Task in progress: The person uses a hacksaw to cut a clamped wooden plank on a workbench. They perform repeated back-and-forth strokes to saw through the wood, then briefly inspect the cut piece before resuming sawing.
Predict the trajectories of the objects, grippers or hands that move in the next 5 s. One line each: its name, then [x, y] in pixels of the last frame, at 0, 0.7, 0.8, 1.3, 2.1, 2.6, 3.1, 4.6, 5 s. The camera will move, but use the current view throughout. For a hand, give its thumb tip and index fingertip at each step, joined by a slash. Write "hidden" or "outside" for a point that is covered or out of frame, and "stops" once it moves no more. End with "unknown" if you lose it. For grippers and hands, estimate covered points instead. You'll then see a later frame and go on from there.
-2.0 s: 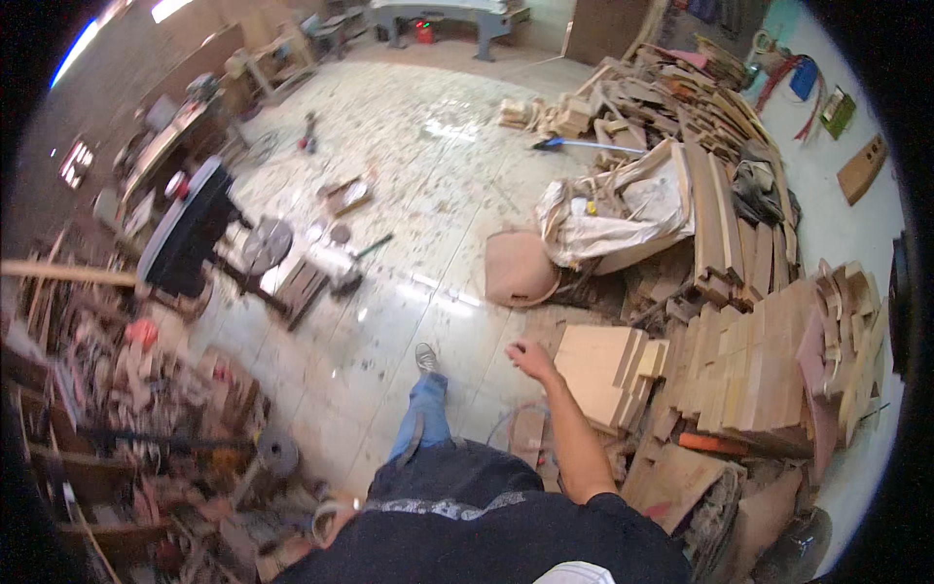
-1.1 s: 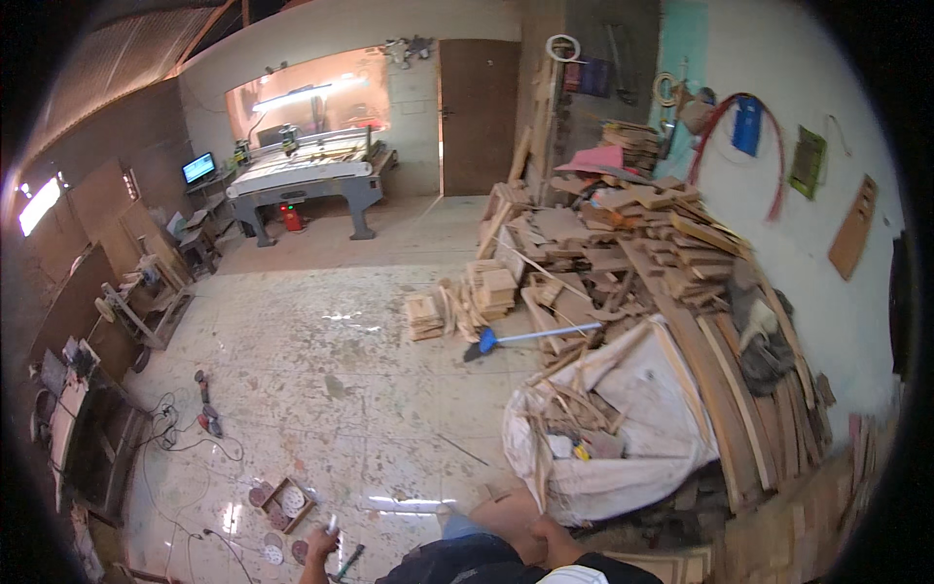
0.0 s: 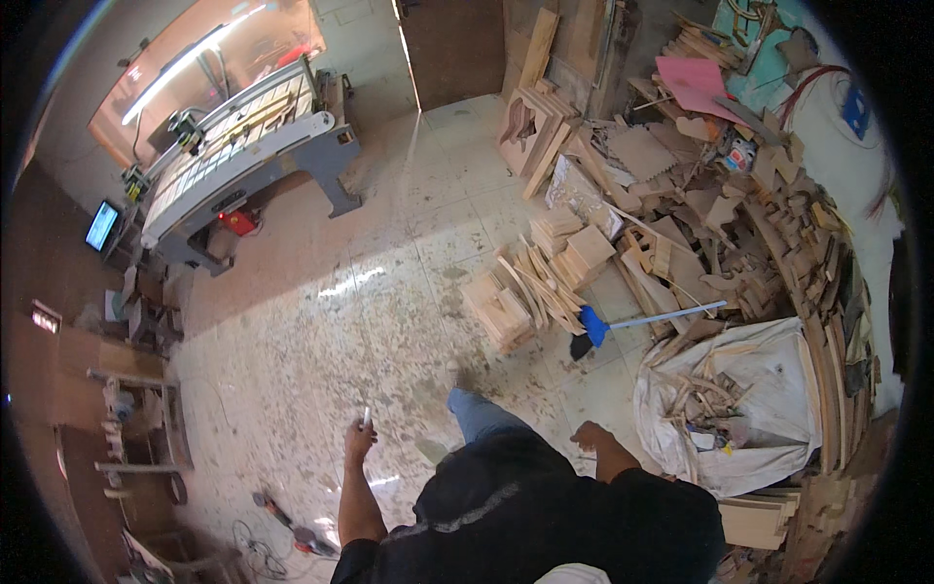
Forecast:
white marker pen: [366, 418] [339, 303] [343, 269] [386, 154] [471, 114] [575, 20] outside stops
left hand: [371, 420]/[369, 422] [338, 306]/[335, 313] [346, 268]/[344, 275] [386, 154]/[384, 159] [473, 110]/[474, 117] [577, 19]/[574, 17] outside [613, 3]/outside [612, 3]/outside
right hand: [569, 437]/[578, 444] [463, 273]/[471, 277] [480, 294]/[488, 300] [435, 282]/[435, 295] [512, 174]/[513, 186] [616, 58]/[615, 66] outside [707, 0]/outside outside

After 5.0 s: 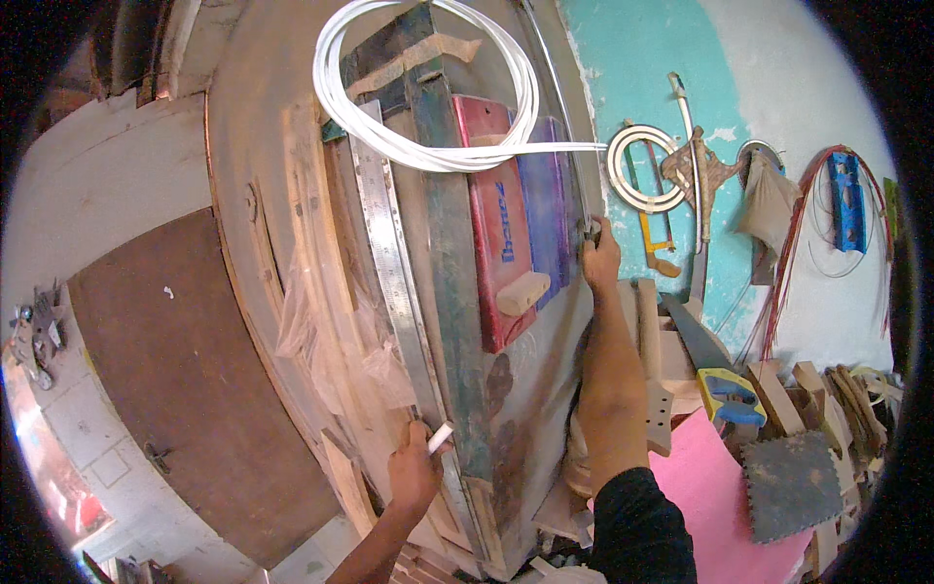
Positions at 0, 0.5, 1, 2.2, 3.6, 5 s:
large metal-frame hacksaw: [562, 109] [583, 135] [677, 146] hidden hidden hidden
white marker pen: [439, 437] [440, 435] [448, 422] outside hidden hidden
left hand: [439, 448]/[426, 437] [434, 447]/[426, 436] [444, 432]/[425, 405] outside unknown
right hand: [592, 241]/[597, 219] [593, 229]/[605, 222] [688, 186]/[687, 195] unknown

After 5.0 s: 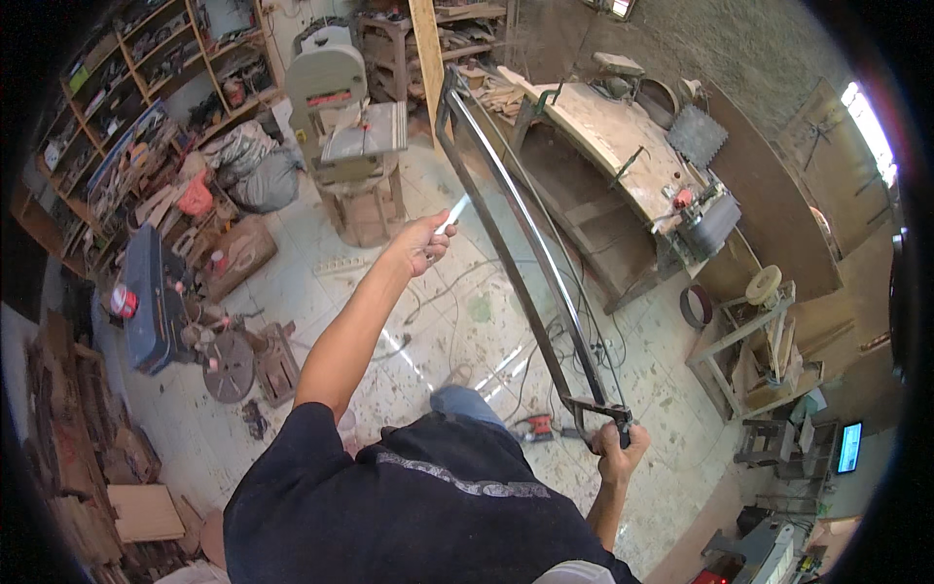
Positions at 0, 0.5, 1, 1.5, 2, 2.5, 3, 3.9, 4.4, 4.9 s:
large metal-frame hacksaw: [528, 248] [566, 192] [643, 171] [692, 185] [699, 204] [674, 127] [660, 79] [625, 139] [627, 149] [626, 150]
white marker pen: [454, 213] [496, 156] [598, 223] [632, 222] [654, 219] stops
left hand: [445, 212]/[450, 221] [491, 153]/[492, 162] [597, 211]/[596, 221] [626, 223]/[627, 222] [639, 226]/[639, 227] [556, 187]/[555, 189] [522, 179]/[521, 181] [419, 212]/[418, 215] [427, 197]/[426, 200] [430, 195]/[430, 196]
right hand: [608, 426]/[603, 439] [631, 332]/[625, 354] [644, 260]/[637, 276] [665, 230]/[658, 244] [666, 233]/[663, 246] [623, 134]/[624, 150] [592, 94]/[585, 108] [573, 161]/[568, 175] [580, 168]/[571, 179] [581, 169]/[573, 179]

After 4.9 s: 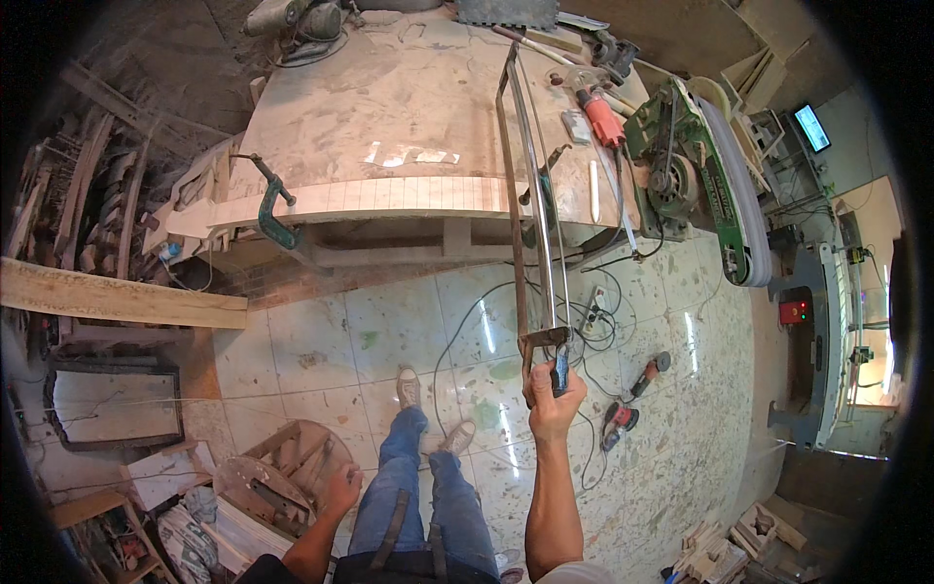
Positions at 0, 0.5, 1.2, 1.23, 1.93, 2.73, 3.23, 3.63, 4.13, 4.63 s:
large metal-frame hacksaw: [536, 182] [534, 185] [528, 196] [528, 195] [522, 204] [530, 209] [515, 133] [523, 137] [517, 135] [526, 197]
left hand: [360, 474]/[357, 468] [363, 475]/[360, 468] [393, 442]/[390, 432] [397, 438]/[395, 426] [572, 431]/[582, 399] [568, 400]/[555, 404] [567, 284]/[554, 291] [567, 291]/[554, 298] [568, 282]/[553, 290] [572, 381]/[553, 391]
right hand: [539, 365]/[535, 382] [536, 362]/[535, 379] [520, 378]/[524, 402] [520, 378]/[524, 402] [522, 413]/[524, 419] [527, 416]/[544, 395] [522, 307]/[524, 326] [522, 314]/[520, 322] [524, 308]/[524, 324] [525, 398]/[545, 384]

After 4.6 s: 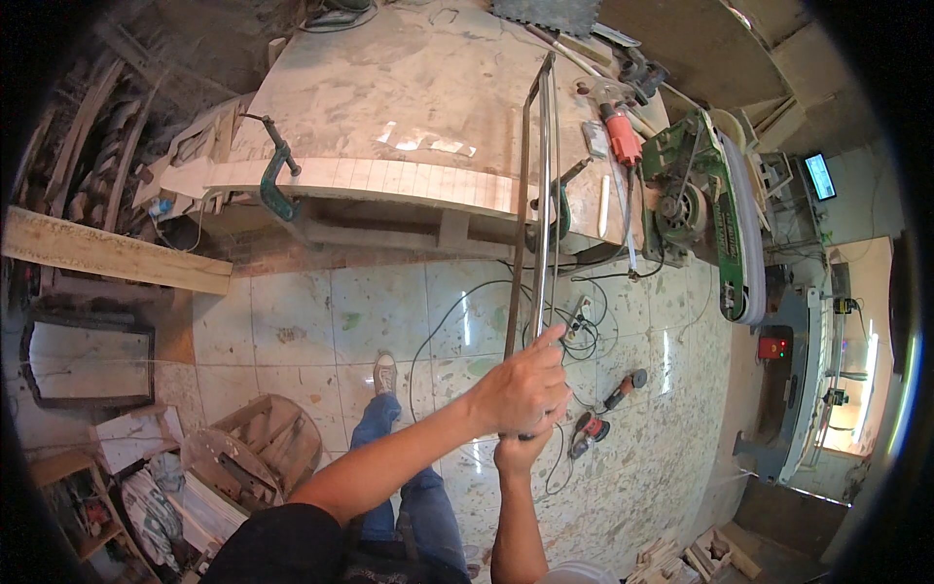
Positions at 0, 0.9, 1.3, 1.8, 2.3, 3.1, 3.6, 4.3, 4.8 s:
large metal-frame hacksaw: [540, 201] [542, 137] [538, 220] [535, 178] [540, 126] [538, 220] [542, 213] [541, 203] [535, 131]
left hand: [563, 392]/[544, 399] [572, 297]/[553, 302] [558, 416]/[542, 419] [564, 369]/[548, 369] [569, 281]/[554, 281] [560, 415]/[548, 417] [559, 411]/[551, 414] [562, 403]/[547, 408] [566, 296]/[550, 300]
right hand: [512, 402]/[532, 390] [515, 320]/[523, 321] [514, 429]/[522, 410] [518, 384]/[520, 380] [519, 298]/[520, 310] [504, 438]/[539, 406] [507, 437]/[543, 409] [506, 425]/[538, 399] [510, 322]/[518, 315]

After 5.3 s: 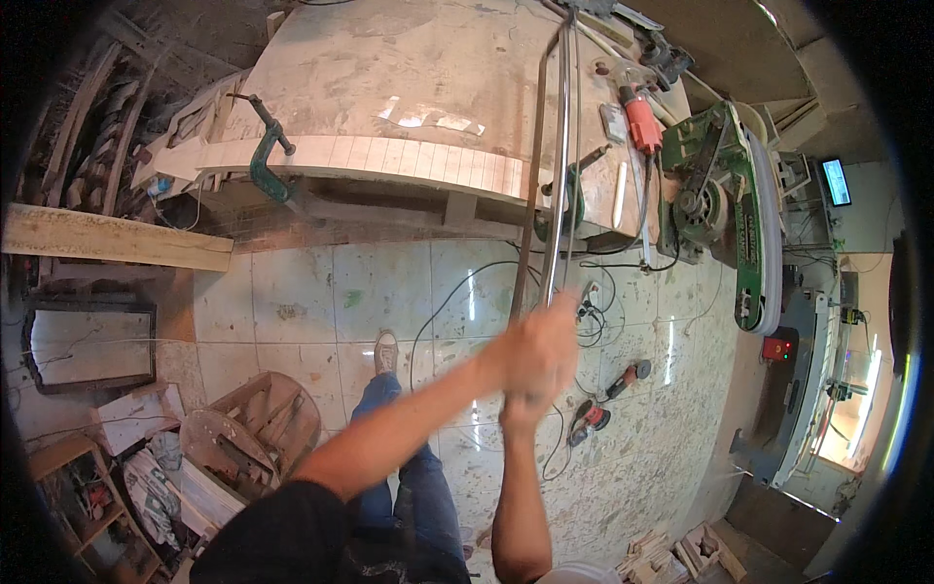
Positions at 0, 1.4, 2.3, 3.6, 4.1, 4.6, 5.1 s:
large metal-frame hacksaw: [556, 164] [568, 97] [556, 242] [560, 229] [559, 249] [548, 215] [569, 137]
left hand: [572, 359]/[560, 357] [598, 256]/[580, 260] [559, 448]/[553, 445] [569, 423]/[559, 420] [566, 413]/[573, 393] [560, 421]/[559, 415] [588, 312]/[576, 308]
right hand: [529, 351]/[537, 352] [538, 276]/[542, 284] [516, 417]/[521, 419] [528, 377]/[549, 370] [530, 384]/[546, 381] [520, 406]/[542, 382] [533, 323]/[541, 315]

